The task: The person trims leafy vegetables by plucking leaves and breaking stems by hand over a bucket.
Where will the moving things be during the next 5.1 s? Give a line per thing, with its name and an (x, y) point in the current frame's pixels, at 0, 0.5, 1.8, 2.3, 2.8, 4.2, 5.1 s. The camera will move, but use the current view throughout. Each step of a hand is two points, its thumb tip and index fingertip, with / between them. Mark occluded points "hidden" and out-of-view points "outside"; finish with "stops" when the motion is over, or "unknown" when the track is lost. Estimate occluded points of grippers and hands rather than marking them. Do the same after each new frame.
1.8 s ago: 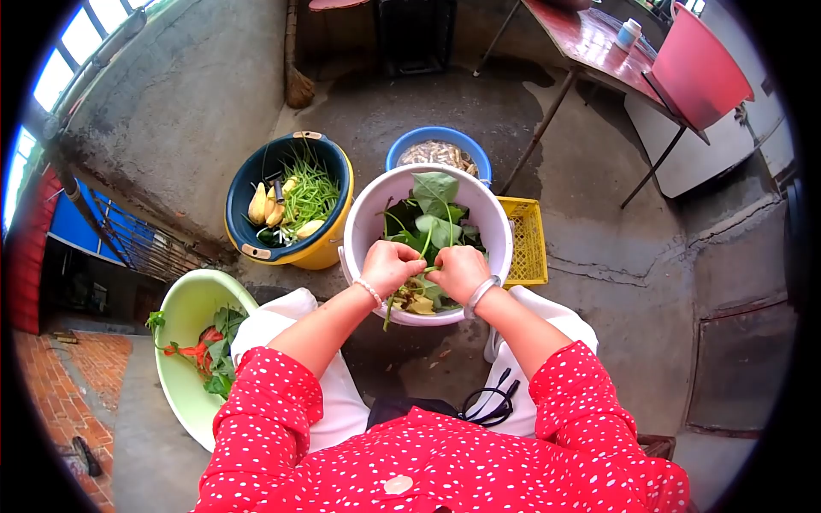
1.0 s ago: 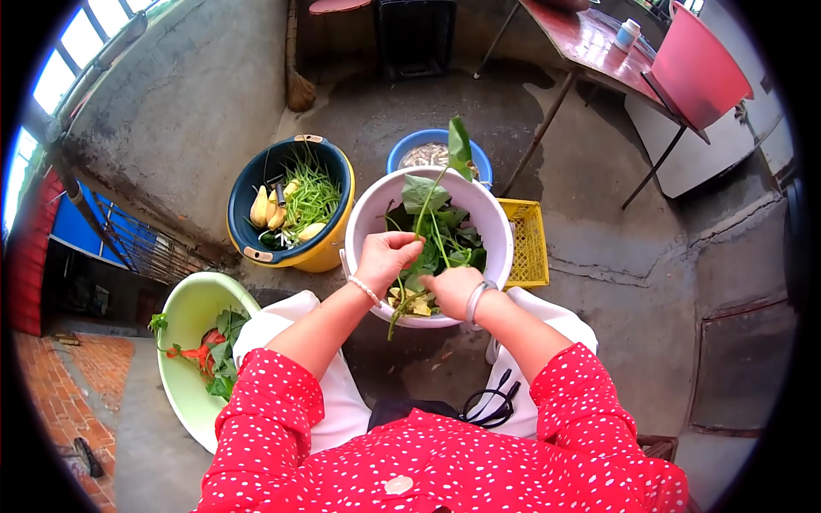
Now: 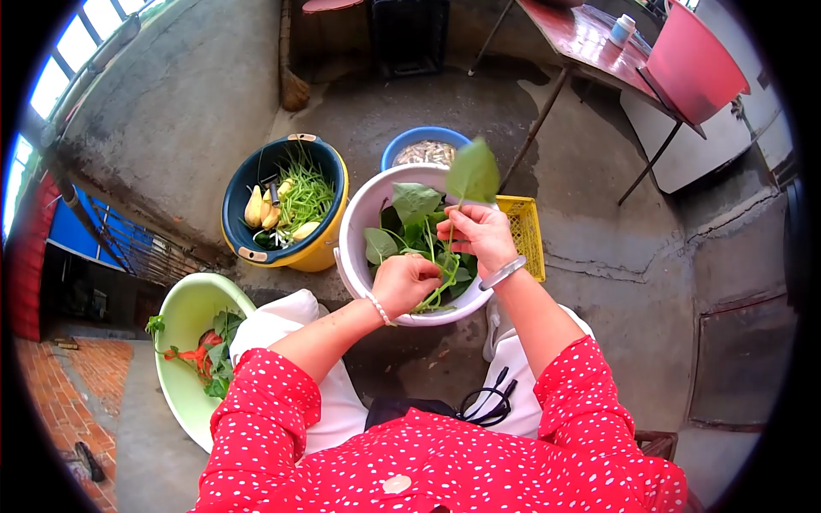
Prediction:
thin green leaf stalk: (452, 235) (425, 240) (437, 231) (454, 223) (503, 199) (433, 226) (497, 210)
broad green leaf: (473, 173) (414, 207) (405, 261) (425, 256) (394, 255) (404, 258) (393, 249)
left hand: (437, 283)/(437, 275) (411, 236)/(423, 227) (420, 247)/(419, 245) (424, 227)/(419, 230) (408, 224)/(402, 227) (421, 230)/(423, 230) (404, 222)/(405, 220)
right hand: (453, 211)/(446, 213) (429, 246)/(422, 244) (453, 213)/(450, 210) (466, 197)/(462, 196) (525, 171)/(521, 169) (449, 213)/(443, 212) (523, 175)/(515, 172)

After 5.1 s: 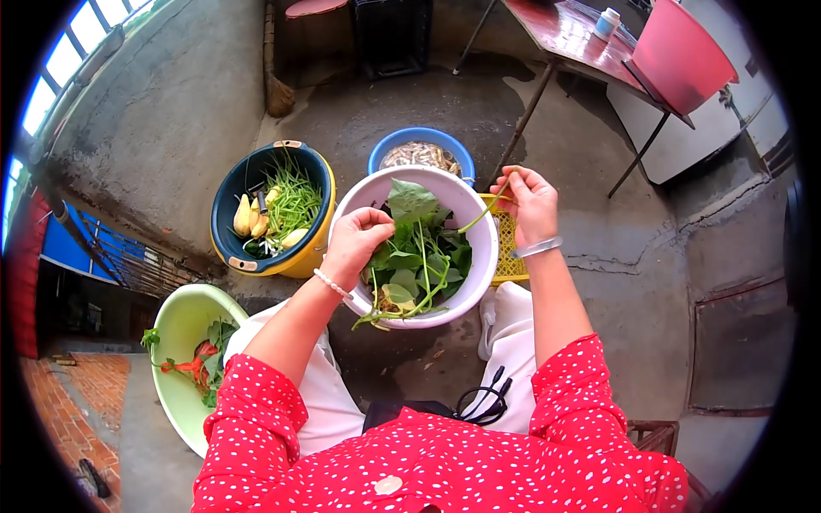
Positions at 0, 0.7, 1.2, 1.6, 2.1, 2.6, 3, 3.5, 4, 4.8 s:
thin green leaf stalk: (485, 210) (414, 239) (414, 237) (418, 226) (456, 209) (451, 218) (439, 220) (429, 229) (420, 216) (418, 228)
broad green leaf: (381, 254) (392, 267) (390, 259) (390, 258) (392, 265) hidden hidden hidden hidden hidden
left hand: (391, 226)/(392, 224) (410, 243)/(409, 244) (405, 233)/(407, 236) (403, 222)/(408, 221) (404, 236)/(405, 239) (412, 240)/(410, 226) (402, 244)/(401, 237) (407, 244)/(409, 242) (410, 236)/(409, 232) (411, 229)/(412, 228)
right hand: (510, 173)/(501, 171) (428, 246)/(420, 242) (421, 244)/(418, 237) (431, 223)/(426, 219) (483, 182)/(481, 181) (479, 186)/(479, 187) (469, 198)/(471, 180) (445, 222)/(445, 221) (474, 193)/(467, 195) (420, 235)/(418, 234)

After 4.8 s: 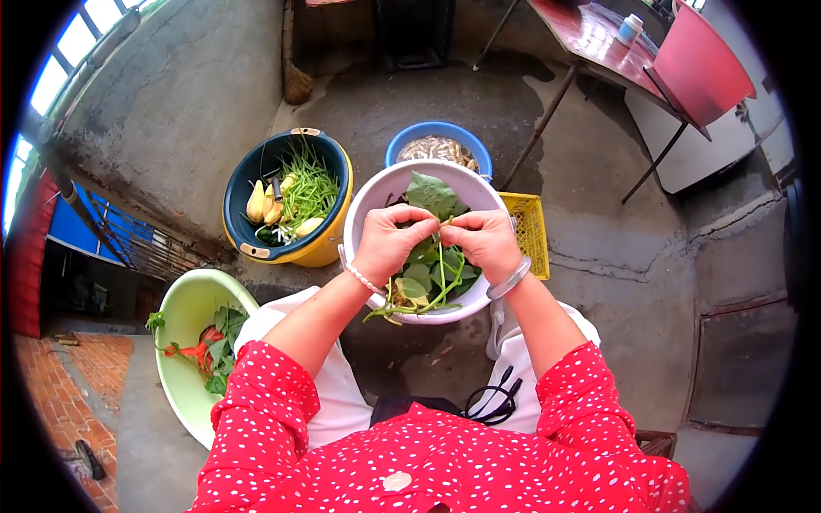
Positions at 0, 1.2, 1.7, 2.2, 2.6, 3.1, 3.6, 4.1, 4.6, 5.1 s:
thin green leaf stalk: (441, 223) (449, 225) (442, 233) (440, 216) (444, 219) (434, 230) (464, 217) (441, 236) (457, 255) (466, 258)
left hand: (434, 224)/(434, 223) (432, 235)/(429, 230) (431, 238)/(433, 238) (431, 228)/(430, 228) (440, 235)/(438, 225) (432, 222)/(431, 220) (432, 225)/(431, 222) (432, 237)/(430, 233) (419, 234)/(419, 229) (185, 254)/(191, 253)
right hand: (444, 230)/(440, 229) (468, 206)/(466, 215) (455, 235)/(455, 232) (512, 186)/(511, 191) (447, 225)/(445, 222) (436, 234)/(436, 233) (467, 207)/(470, 216) (446, 224)/(451, 232) (445, 244)/(447, 250) (456, 250)/(447, 248)

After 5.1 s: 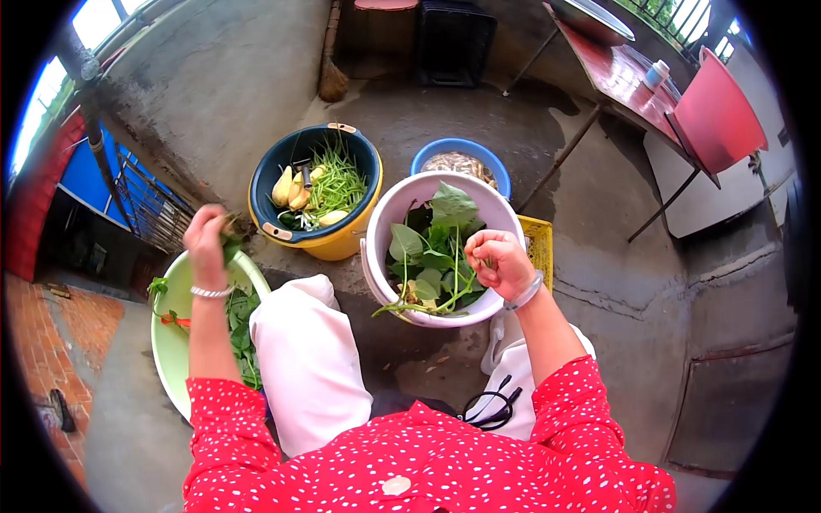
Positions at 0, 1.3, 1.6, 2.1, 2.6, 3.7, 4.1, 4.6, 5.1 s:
leafy green vine: (448, 304) (448, 304) (448, 304) (448, 304) (452, 301) (480, 244) (486, 232) (487, 241) (460, 220)
thin green leaf stalk: (488, 262) (476, 250) (454, 240) (321, 193) hidden hidden hidden hidden hidden
thin green leaf stalk: hidden hidden hidden hidden hidden (443, 198) (459, 240) (446, 228) (481, 268)
broad green leaf: hidden hidden hidden hidden hidden (398, 170) (359, 263) (386, 223) hidden
left hand: (218, 218)/(224, 218) (481, 261)/(473, 252) (454, 248)/(449, 245) (327, 187)/(322, 183) (452, 288)/(434, 288) (452, 232)/(464, 219) (457, 247)/(454, 245) (446, 238)/(454, 228) (470, 309)/(478, 305)
right hand: (480, 253)/(471, 250) (491, 223)/(466, 227) (483, 220)/(451, 226) (489, 217)/(463, 224) (507, 213)/(492, 213) (477, 225)/(477, 230) (476, 226)/(476, 229) (467, 251)/(470, 261) (472, 227)/(463, 228)

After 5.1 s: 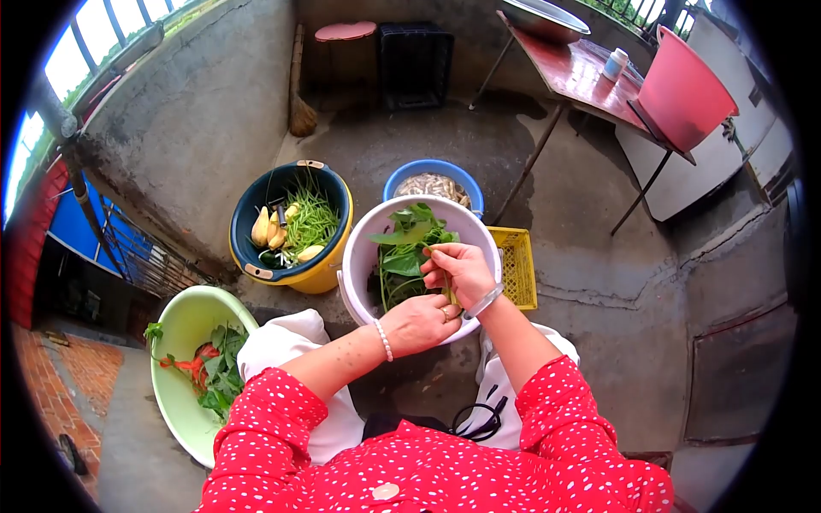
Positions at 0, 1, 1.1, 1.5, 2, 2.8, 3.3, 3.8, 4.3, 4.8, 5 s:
thin green leaf stalk: (448, 287) (418, 271) (417, 273) (421, 268) (452, 258) (461, 246) (431, 252) (419, 260) (421, 259) (438, 257) (450, 238)
broad green leaf: hidden hidden hidden (403, 302) (394, 295) (214, 366) hidden hidden hidden hidden hidden
left hand: (442, 327)/(450, 322) (409, 274)/(408, 272) (409, 277)/(408, 274) (415, 268)/(415, 269) (401, 277)/(401, 274) (205, 369)/(202, 371) (399, 258)/(397, 254) (419, 262)/(418, 264) (408, 262)/(411, 266) (398, 251)/(400, 252) (372, 237)/(374, 237)
right hand: (434, 249)/(426, 251) (426, 276)/(427, 275) (426, 281)/(426, 278) (424, 276)/(424, 269) (468, 225)/(465, 221) (481, 216)/(477, 216) (435, 255)/(430, 244) (430, 267)/(421, 261) (430, 260)/(424, 255) (470, 231)/(466, 227) (496, 220)/(492, 214)

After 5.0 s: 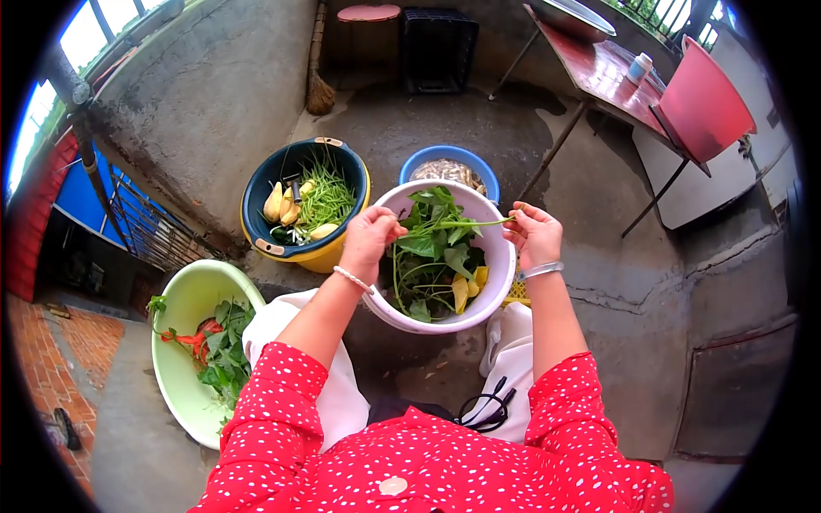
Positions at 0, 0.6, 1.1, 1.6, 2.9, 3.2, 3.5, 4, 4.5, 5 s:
thin green leaf stalk: (472, 223) (463, 239) (447, 240) (457, 233) (441, 236) (459, 231) (452, 231) (457, 236) (441, 251) (447, 240)
left hand: (394, 217)/(395, 217) (437, 252)/(435, 242) (424, 250)/(424, 246) (438, 252)/(435, 251) (436, 227)/(437, 229) (424, 218)/(426, 221) (399, 206)/(401, 210) (441, 252)/(437, 245) (428, 251)/(425, 248) (437, 250)/(435, 251)
right hand: (518, 209)/(515, 203) (496, 220)/(493, 215) (472, 243)/(472, 237) (481, 222)/(477, 221) (441, 247)/(440, 247) (465, 227)/(464, 231) (483, 218)/(482, 225) (476, 223)/(476, 232) (454, 257)/(454, 249) (464, 228)/(462, 232)

